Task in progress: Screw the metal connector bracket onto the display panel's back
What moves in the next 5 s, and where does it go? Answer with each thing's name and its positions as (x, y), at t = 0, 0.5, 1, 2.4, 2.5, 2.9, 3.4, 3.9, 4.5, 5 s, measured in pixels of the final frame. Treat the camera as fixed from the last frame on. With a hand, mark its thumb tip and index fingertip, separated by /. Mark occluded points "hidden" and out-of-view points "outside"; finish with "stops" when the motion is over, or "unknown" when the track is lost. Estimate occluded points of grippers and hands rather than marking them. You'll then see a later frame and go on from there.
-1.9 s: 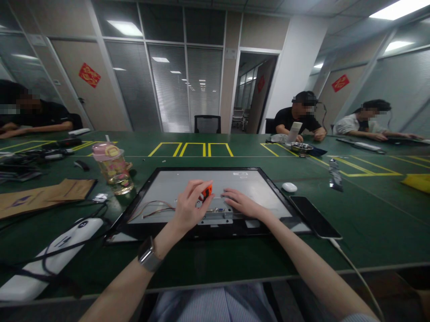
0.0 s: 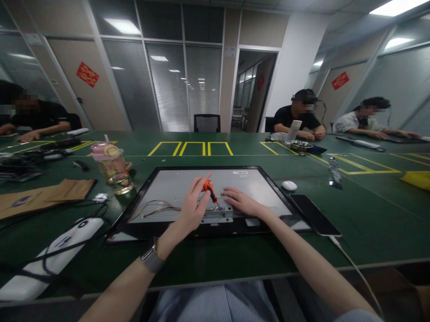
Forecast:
orange and black screwdriver: (212, 195) (210, 195) (210, 198) (208, 195) (208, 195) (194, 178) (180, 194) (176, 183) stops
metal connector bracket: (216, 211) (216, 211) (216, 211) (216, 211) (216, 211) (216, 211) (216, 211) (214, 210) (216, 199) (214, 199)
left hand: (209, 192)/(213, 176) (207, 189)/(211, 175) (206, 190)/(212, 181) (202, 184)/(202, 190) (202, 183)/(201, 189) (190, 184)/(187, 182) (181, 194)/(181, 190) (198, 216)/(203, 199) (199, 204)/(204, 187) (199, 205)/(203, 188)
right hand: (226, 199)/(221, 194) (226, 199)/(221, 194) (226, 199)/(221, 194) (226, 199)/(221, 194) (226, 198)/(221, 194) (226, 199)/(221, 194) (226, 199)/(222, 196) (232, 216)/(226, 196) (231, 205)/(226, 187) (229, 204)/(225, 187)

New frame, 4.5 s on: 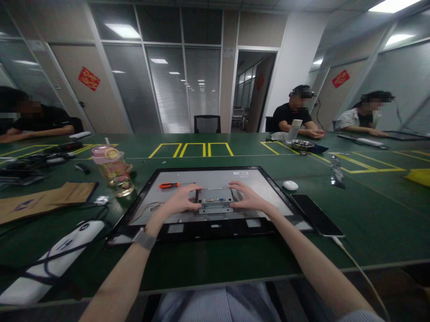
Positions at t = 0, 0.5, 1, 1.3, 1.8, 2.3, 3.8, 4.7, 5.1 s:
orange and black screwdriver: (173, 185) (173, 185) (173, 185) (173, 185) (173, 185) (173, 185) (173, 185) (178, 182) (211, 201)
metal connector bracket: (216, 200) (215, 200) (215, 203) (215, 211) stops
left hand: (200, 206)/(204, 189) (200, 206)/(203, 190) (200, 209)/(204, 192) (200, 217)/(207, 199) (197, 216)/(206, 197) (203, 217)/(210, 197) (225, 216)/(223, 221) (177, 185)/(178, 186) (221, 201)/(219, 198)
right hand: (231, 206)/(227, 188) (229, 205)/(226, 188) (230, 208)/(225, 190) (231, 217)/(224, 198) (233, 216)/(225, 196) (232, 216)/(222, 197) (232, 197)/(225, 192) (229, 197)/(221, 193) (223, 202)/(215, 194)

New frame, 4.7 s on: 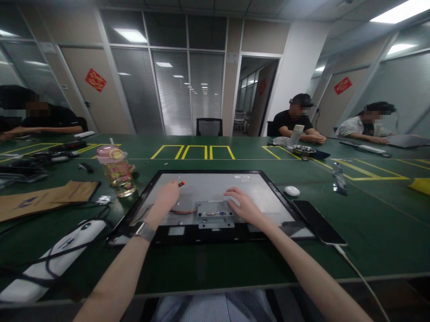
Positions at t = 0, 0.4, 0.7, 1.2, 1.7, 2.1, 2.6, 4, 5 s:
orange and black screwdriver: (180, 184) (214, 205) (232, 193) (255, 182) (248, 184) (245, 186) (241, 190) (232, 191) (238, 193)
left hand: (178, 187)/(179, 188) (222, 204)/(220, 202) (212, 213)/(217, 197) (209, 220)/(216, 204) (207, 220)/(217, 208) (207, 219)/(218, 208) (209, 201)/(210, 198) (201, 196)/(204, 195) (205, 199)/(208, 197)
right hand: (230, 201)/(223, 196) (224, 205)/(216, 197) (239, 193)/(231, 187) (250, 182)/(260, 168) (249, 182)/(259, 167) (247, 184)/(251, 169) (241, 188)/(244, 175) (231, 189)/(228, 179) (242, 187)/(239, 181)

